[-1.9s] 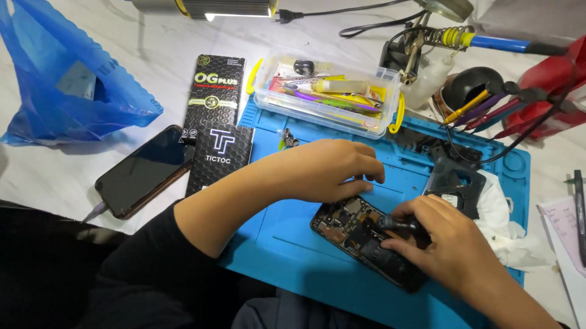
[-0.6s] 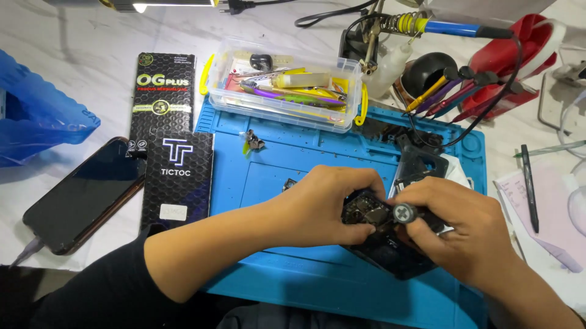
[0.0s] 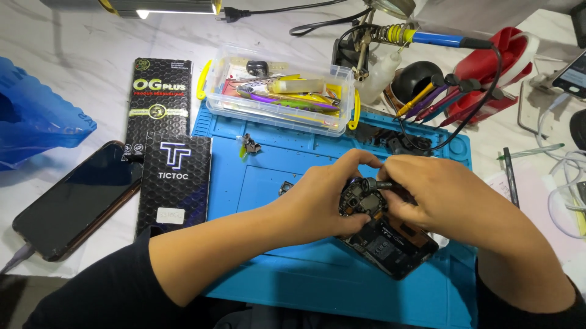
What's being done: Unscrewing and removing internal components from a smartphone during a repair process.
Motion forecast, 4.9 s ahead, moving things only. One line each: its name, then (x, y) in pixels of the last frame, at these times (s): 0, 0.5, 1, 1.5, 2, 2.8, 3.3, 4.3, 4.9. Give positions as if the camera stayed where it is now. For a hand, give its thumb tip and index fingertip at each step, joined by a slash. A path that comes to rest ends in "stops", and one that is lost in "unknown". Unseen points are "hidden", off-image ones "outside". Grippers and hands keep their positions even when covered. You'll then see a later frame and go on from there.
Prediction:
opened smartphone with exposed internals: (385, 230) (386, 229) (385, 236) (390, 238) (385, 236) (363, 253) (364, 259) (387, 266) (361, 267)
dark metal precision screwdriver: (377, 186) (392, 177) (400, 189) (378, 192) (374, 189) (392, 233) (388, 240) (377, 237) (376, 240)
left hand: (367, 222)/(380, 167) (367, 222)/(385, 148) (365, 231)/(390, 151) (363, 230)/(389, 152) (358, 228)/(384, 150) (344, 224)/(342, 230) (305, 226)/(306, 236) unknown
right hand: (390, 199)/(394, 195) (384, 188)/(387, 189) (385, 207)/(403, 207) (379, 208)/(402, 207) (371, 203)/(386, 203) (382, 255)/(403, 237) (387, 255)/(400, 242) (381, 256)/(383, 239) unknown

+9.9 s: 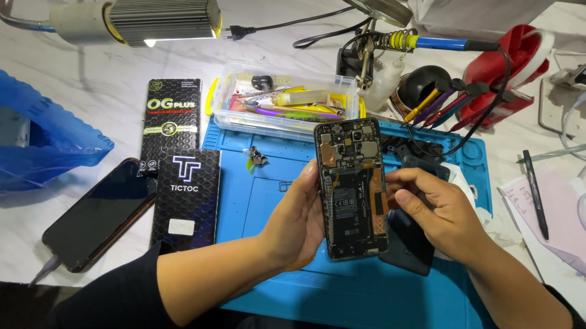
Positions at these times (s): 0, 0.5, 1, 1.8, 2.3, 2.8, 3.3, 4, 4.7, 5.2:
opened smartphone with exposed internals: (351, 189) (358, 190) (357, 195) (357, 191) (330, 163) (323, 147) (330, 168) (334, 176) stops
dark metal precision screwdriver: hidden hidden hidden hidden (361, 246) (356, 230) (430, 181) (425, 251) (417, 252) (394, 245)
left hand: (312, 164)/(349, 157) (325, 181)/(352, 167) (345, 203)/(347, 158) (351, 201)/(350, 160) (331, 177)/(318, 143) (328, 162)/(321, 135) (318, 160)/(323, 137) (322, 173)/(333, 149) (323, 171)/(339, 153) (323, 169)/(338, 154)
right hand: (398, 194)/(384, 177) (393, 212)/(394, 181) (396, 215)/(386, 184) (397, 215)/(389, 182) (387, 204)/(381, 187) (355, 242)/(375, 237) (413, 190)/(410, 177) (477, 247)/(403, 234) (445, 248)/(399, 231) (366, 253)/(421, 253)

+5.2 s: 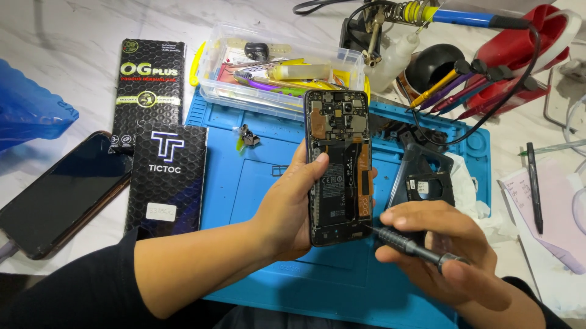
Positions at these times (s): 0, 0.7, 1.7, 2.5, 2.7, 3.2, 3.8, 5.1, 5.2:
opened smartphone with exposed internals: (339, 168) (341, 174) (344, 172) (332, 165) (331, 162) (327, 157) (325, 154) (331, 127) (331, 127)
dark metal precision screwdriver: (412, 249) (416, 249) (418, 256) (412, 213) (411, 204) (417, 189) (411, 214) (366, 213) (364, 214)
left hand: (328, 156)/(344, 139) (328, 158)/(342, 145) (354, 185)/(346, 155) (345, 179)/(340, 148) (343, 178)/(338, 146) (338, 170)/(330, 140) (336, 167)/(330, 138) (334, 169)/(333, 110) (334, 168)/(333, 110)
right hand: (374, 251)/(448, 262) (391, 242)/(441, 257) (392, 250)/(453, 264) (388, 225)/(444, 203) (395, 215)/(443, 186) (389, 207)/(458, 166) (379, 227)/(446, 214) (371, 213)/(354, 213) (369, 212)/(354, 208)

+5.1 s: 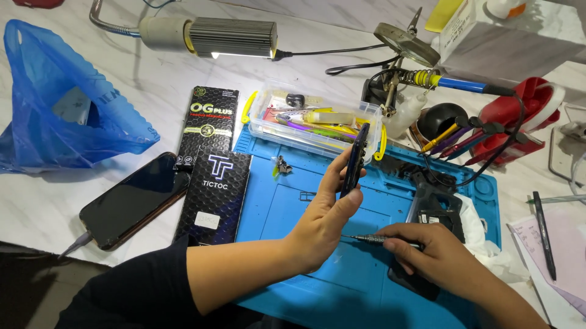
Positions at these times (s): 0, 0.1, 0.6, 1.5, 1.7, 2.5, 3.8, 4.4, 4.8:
opened smartphone with exposed internals: (354, 162) (355, 162) (352, 174) (345, 178) (349, 181) (345, 180) (334, 169) (338, 171) (349, 193)
dark metal precision screwdriver: (380, 239) (378, 240) (378, 243) (383, 249) (386, 247) (391, 250) (391, 243) (393, 223) (386, 235)
left hand: (356, 192)/(356, 150) (355, 191)/(356, 150) (353, 199)/(354, 160) (343, 190)/(353, 159) (348, 194)/(359, 163) (343, 188)/(355, 161) (331, 166)/(347, 151) (326, 152)/(363, 162) (344, 170)/(376, 190)
right hand: (385, 241)/(370, 241) (383, 240)/(370, 237) (381, 241)/(367, 242) (383, 254)/(378, 233) (389, 245)/(378, 236) (378, 262)/(383, 215) (388, 249)/(382, 232) (390, 233)/(387, 211) (381, 242)/(377, 223)

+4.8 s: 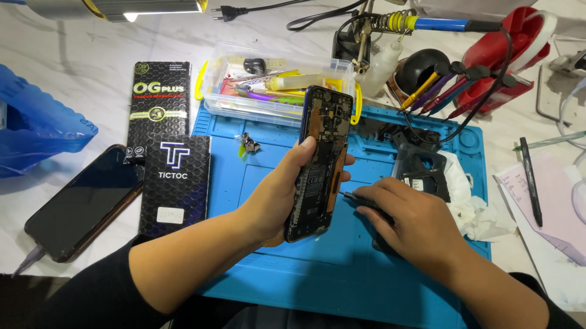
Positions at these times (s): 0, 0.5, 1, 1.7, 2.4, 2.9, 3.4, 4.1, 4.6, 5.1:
opened smartphone with exposed internals: (319, 164) (316, 166) (310, 160) (308, 159) (308, 159) (306, 156) (305, 158) (313, 161) (307, 161) (312, 163)
dark metal precision screwdriver: (366, 204) (368, 203) (368, 221) (363, 222) (368, 222) (371, 215) (359, 226) (350, 232) (338, 232) (345, 230)
left hand: (309, 140)/(351, 157) (306, 136)/(347, 158) (301, 132)/(342, 162) (299, 131)/(337, 156) (299, 133)/(337, 156) (295, 129)/(330, 145) (295, 129)/(332, 148) (310, 146)/(328, 135) (304, 143)/(323, 134) (309, 145)/(327, 132)
right hand: (361, 212)/(356, 193) (365, 212)/(360, 193) (368, 229)/(364, 217) (367, 228)/(354, 219) (359, 236)/(363, 183) (364, 224)/(364, 208) (355, 233)/(349, 220) (342, 242)/(339, 218) (345, 236)/(345, 228) (353, 224)/(342, 229)

